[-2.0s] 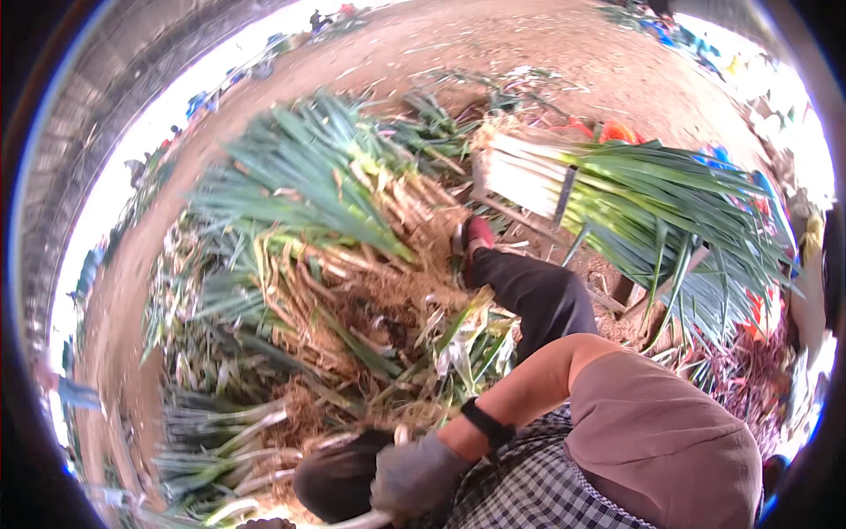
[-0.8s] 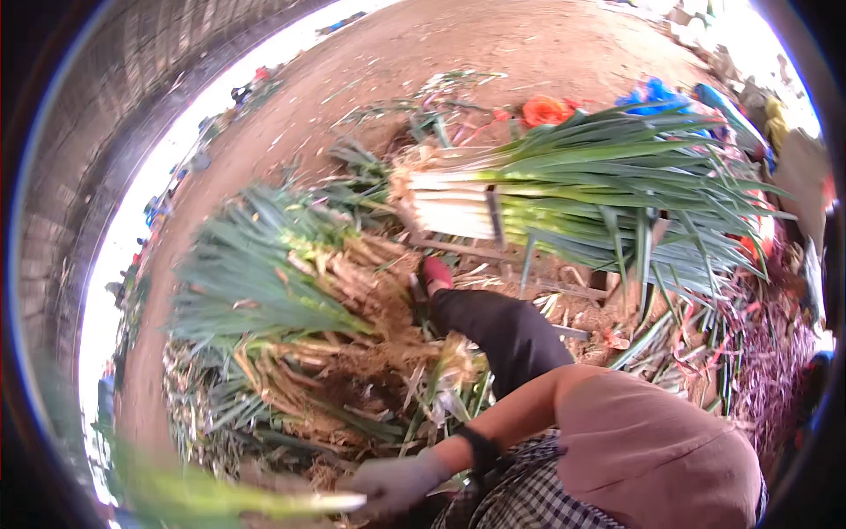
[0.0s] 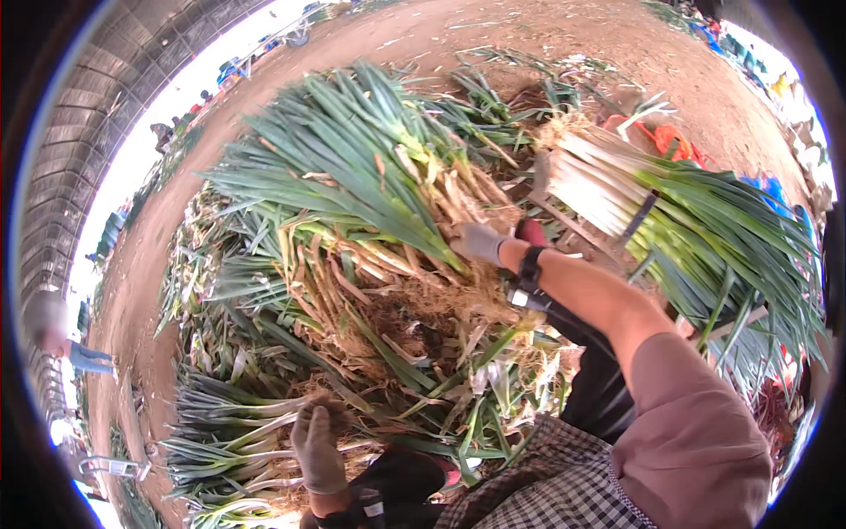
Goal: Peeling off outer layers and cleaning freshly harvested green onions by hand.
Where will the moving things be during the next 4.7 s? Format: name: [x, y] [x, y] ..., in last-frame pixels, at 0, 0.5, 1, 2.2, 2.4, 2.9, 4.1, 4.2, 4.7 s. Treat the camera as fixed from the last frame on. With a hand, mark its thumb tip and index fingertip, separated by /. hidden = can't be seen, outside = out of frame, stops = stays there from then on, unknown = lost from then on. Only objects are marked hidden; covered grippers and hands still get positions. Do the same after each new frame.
thick green onion: [426, 238] [383, 274] [252, 415] [222, 422] [249, 382] [280, 387] [254, 392] [249, 390] [242, 397]
left hand: [319, 407]/[326, 396] [345, 415]/[356, 408] [281, 434]/[286, 410] [256, 431]/[270, 391] [269, 408]/[293, 381] [319, 408]/[334, 411] [477, 456]/[476, 455] [504, 474]/[499, 470] [313, 429]/[321, 390]
right hand: [453, 244]/[455, 235] [416, 314]/[418, 303] [431, 463]/[433, 449] [460, 422]/[451, 413] [450, 440]/[436, 435] [448, 426]/[456, 402] [488, 398]/[457, 393] [482, 410]/[450, 405] [454, 408]/[438, 417]

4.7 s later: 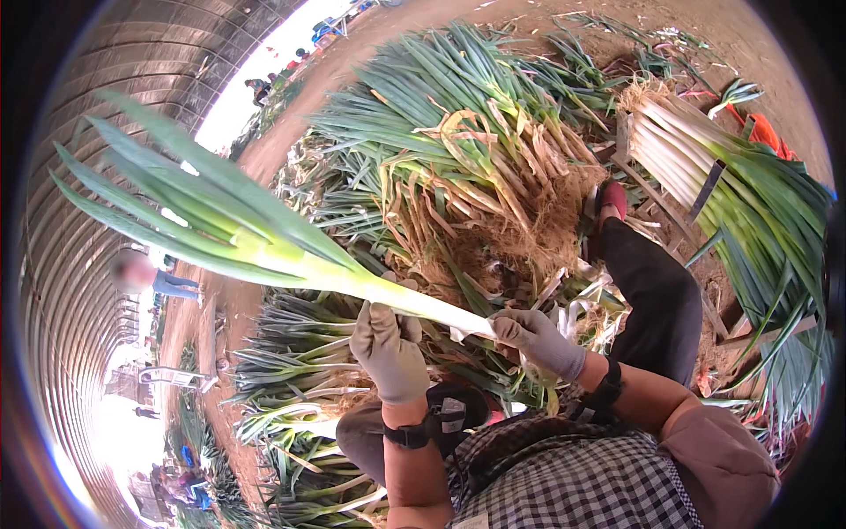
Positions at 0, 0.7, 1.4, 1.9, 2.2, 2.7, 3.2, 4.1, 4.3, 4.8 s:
thick green onion: [324, 274] [306, 314] [312, 443] [338, 472] [346, 474] [314, 484] [322, 428] [282, 421] [263, 415] [280, 408]
left hand: [373, 299]/[388, 276] [401, 341]/[403, 315] [327, 415]/[328, 400] [355, 449]/[341, 437] [365, 454]/[347, 448] [296, 479]/[306, 461] [304, 412]/[313, 413] [247, 414]/[258, 418] [233, 406]/[243, 407] [261, 394]/[268, 395]
right hand: [497, 321]/[485, 333] [517, 316]/[493, 309] [382, 369]/[380, 356] [383, 364]/[397, 349] [435, 366]/[430, 358] [494, 285]/[491, 269] [420, 442]/[443, 452] [615, 326]/[612, 311] [567, 338]/[560, 316] [527, 343]/[533, 328]

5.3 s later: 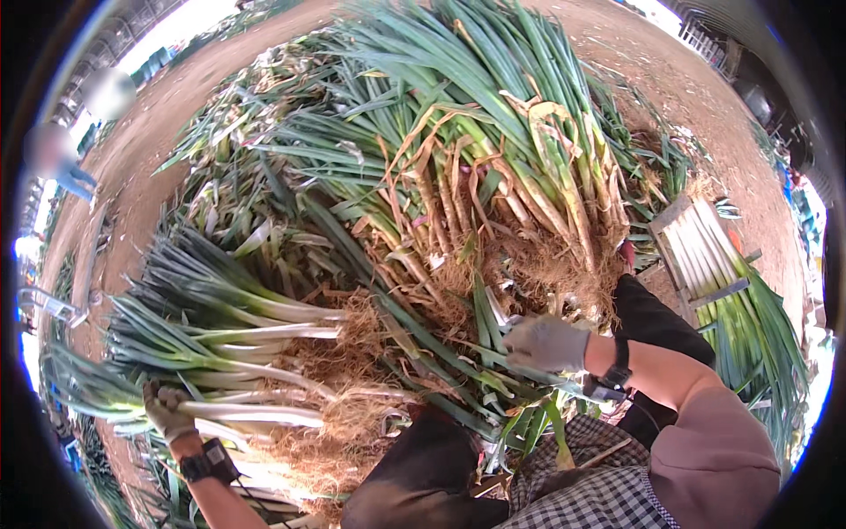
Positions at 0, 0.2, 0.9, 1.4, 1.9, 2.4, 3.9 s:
thick green onion: [172, 409] [166, 429] hidden hidden hidden hidden hidden
long leafy green onion: hidden hidden [447, 174] [515, 366] [573, 376] [595, 299] [538, 417]
left hand: [142, 379]/[150, 380] [159, 389]/[162, 394] [217, 410]/[204, 398] [509, 410]/[502, 410] [597, 406]/[583, 394] [618, 440]/[610, 444] [561, 413]/[547, 395]
right hand: [508, 356]/[514, 345] [475, 297]/[481, 290] [451, 216]/[462, 229] [616, 451]/[623, 433] [620, 432]/[618, 399] [655, 384]/[629, 369] [614, 424]/[607, 399]

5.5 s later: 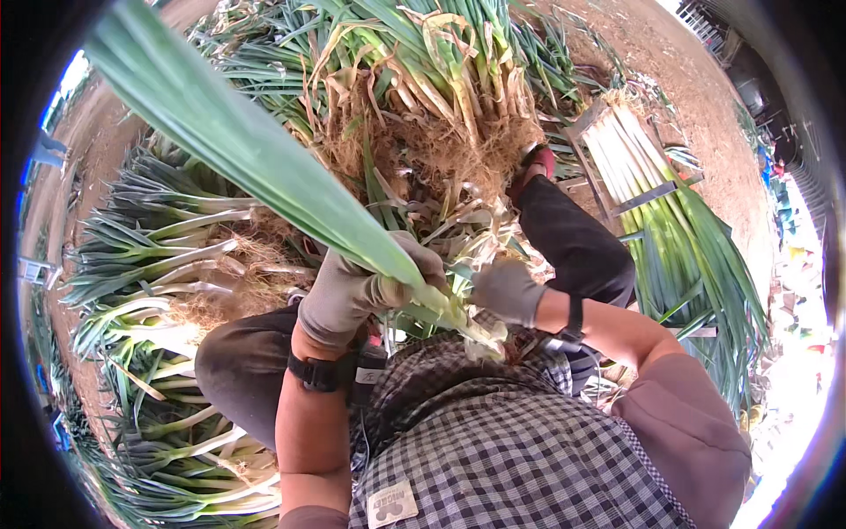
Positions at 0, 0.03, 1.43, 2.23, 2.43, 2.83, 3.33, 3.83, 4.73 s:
long leafy green onion: [386, 257] [387, 254] [395, 244] [372, 258] [316, 237] [199, 246] [124, 243] [138, 220] [194, 230]
slender green onion: hidden hidden hidden hidden hidden hidden hidden [350, 91] [408, 140]
left hand: [426, 319]/[438, 284] [424, 304]/[435, 270] [418, 266]/[431, 243] [435, 275]/[463, 295] [322, 219]/[357, 253] [180, 207]/[205, 220] [96, 213]/[127, 219] [154, 203]/[186, 225] [229, 191]/[249, 210]
right hand: [478, 301]/[492, 291] [474, 295]/[489, 286] [532, 297]/[541, 285] [480, 321]/[466, 305] [473, 355]/[461, 367] [523, 372]/[523, 379] [484, 261]/[485, 239] [339, 113]/[362, 92] [465, 272]/[469, 271]

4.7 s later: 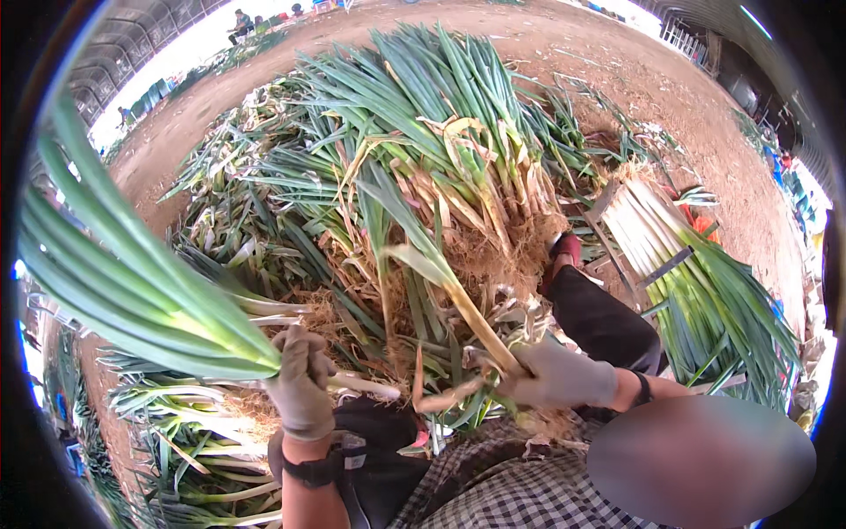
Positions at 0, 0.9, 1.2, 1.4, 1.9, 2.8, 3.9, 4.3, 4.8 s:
long leafy green onion: [264, 360] [389, 379] [376, 381] [375, 373] [359, 362] [376, 401] [236, 384] [232, 390] [253, 397]
slender green onion: [443, 275] [439, 377] [436, 382] [433, 369] [406, 372] [424, 399] [256, 394] [249, 385] [261, 387]
left hand: [293, 328]/[312, 345] [442, 391]/[441, 359] [422, 377]/[417, 357] [420, 362]/[413, 352] [395, 348]/[396, 350] [423, 418]/[431, 380] [251, 357]/[256, 359] [256, 365]/[230, 338] [264, 370]/[271, 363]
right hand: [499, 387]/[504, 382] [472, 411]/[468, 421] [518, 390]/[519, 371] [457, 383]/[458, 370] [491, 420]/[505, 409] [457, 422]/[454, 422] [579, 470]/[573, 472] [505, 358]/[510, 350] [373, 283]/[376, 291]

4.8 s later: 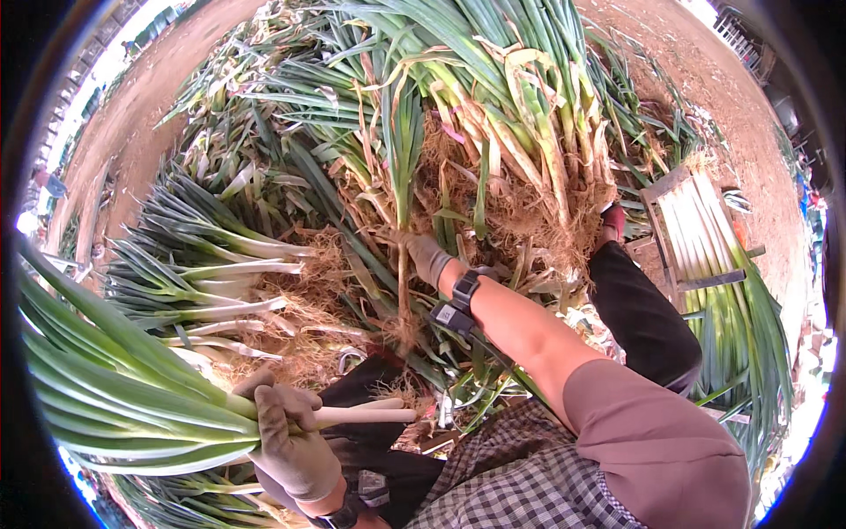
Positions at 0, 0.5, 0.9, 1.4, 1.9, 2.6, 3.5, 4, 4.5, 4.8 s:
long leafy green onion: [245, 426] [300, 408] [343, 436] [373, 376] [380, 366] [390, 409] [390, 453] [404, 418] [403, 425] [399, 424]
slender green onion: [254, 410] [320, 396] [371, 428] [399, 405] [405, 411] [418, 442] [427, 472] [431, 454] stops
slender green onion: [402, 214] [460, 375] [433, 454] [467, 426] [453, 425] [461, 439] [449, 475] [473, 446] [470, 451] [465, 440]
left hand: [255, 390]/[264, 372] [344, 375]/[305, 333] [422, 447]/[385, 350] [404, 366]/[411, 344] [437, 364]/[433, 358] [462, 418]/[439, 384] [467, 488]/[454, 429] [480, 428]/[458, 388] [475, 432]/[453, 397] [475, 434]/[451, 393]
right hand: [392, 232]/[394, 240] [485, 397]/[467, 394] [486, 446]/[463, 479] [521, 398]/[519, 380] [483, 428]/[503, 425] [486, 437]/[471, 423] [478, 458]/[470, 455] [492, 444]/[484, 428] [495, 447]/[482, 428] [514, 440]/[517, 428]

